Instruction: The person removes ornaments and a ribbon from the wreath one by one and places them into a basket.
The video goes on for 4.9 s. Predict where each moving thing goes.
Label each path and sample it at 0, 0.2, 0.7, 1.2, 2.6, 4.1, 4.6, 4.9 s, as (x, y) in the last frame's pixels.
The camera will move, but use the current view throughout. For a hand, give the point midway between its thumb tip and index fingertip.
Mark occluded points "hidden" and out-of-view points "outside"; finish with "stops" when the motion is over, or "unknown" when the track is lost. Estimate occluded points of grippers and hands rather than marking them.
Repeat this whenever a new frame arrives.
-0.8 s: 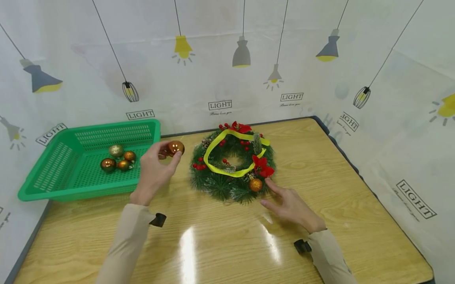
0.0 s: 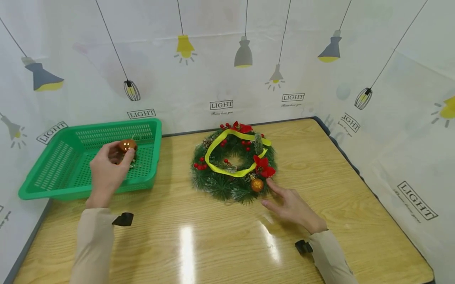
large shiny bronze ball ornament: (128, 147) (125, 149) (111, 151) (99, 143) (89, 152) stops
left hand: (134, 146) (131, 148) (118, 150) (107, 142) (138, 145) (203, 178) stops

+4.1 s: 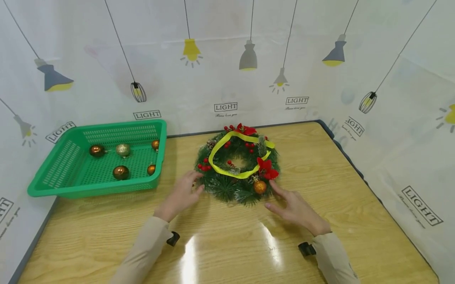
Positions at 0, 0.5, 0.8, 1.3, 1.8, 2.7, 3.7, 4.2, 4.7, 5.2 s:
left hand: (207, 179) (206, 181) (204, 180) (201, 178) (200, 176) (207, 189) (211, 193) (208, 191) (205, 187) (203, 185)
right hand: (267, 189) (266, 189) (265, 190) (262, 194) (259, 198) (267, 183) (266, 184) (263, 188) (260, 190) (259, 193)

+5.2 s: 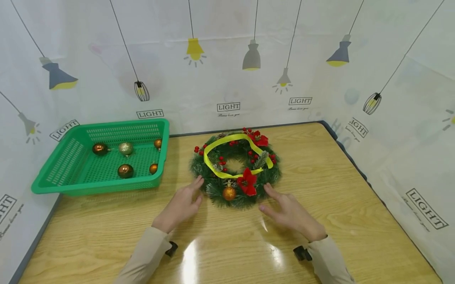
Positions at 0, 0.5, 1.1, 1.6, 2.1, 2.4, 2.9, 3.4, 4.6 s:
small orange ball ornament: (229, 193) (229, 193) (226, 192) (226, 184) (221, 182) (219, 180) (212, 174) (198, 170) (162, 157)
left hand: (205, 185) (224, 188) (228, 188) (226, 183) (223, 182) (221, 180) (214, 174) (200, 169) (168, 157)

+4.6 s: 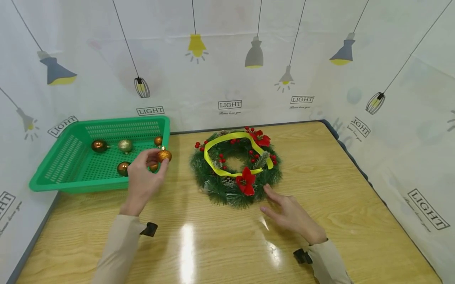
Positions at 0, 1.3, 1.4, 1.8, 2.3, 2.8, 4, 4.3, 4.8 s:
small orange ball ornament: (164, 156) (118, 142) (117, 143) (148, 144) stops
yellow ribbon: (207, 148) (207, 148) (207, 148) (207, 148) (207, 148) (207, 148) (209, 145) (209, 145) (201, 135)
left hand: (168, 155) (123, 142) (122, 142) (115, 144) (149, 147) (179, 150) (214, 140) (215, 142) (205, 135)

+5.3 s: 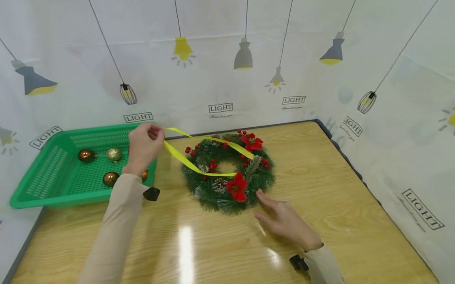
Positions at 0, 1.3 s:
yellow ribbon: (163, 133) (74, 156)
left hand: (166, 132) (78, 153)

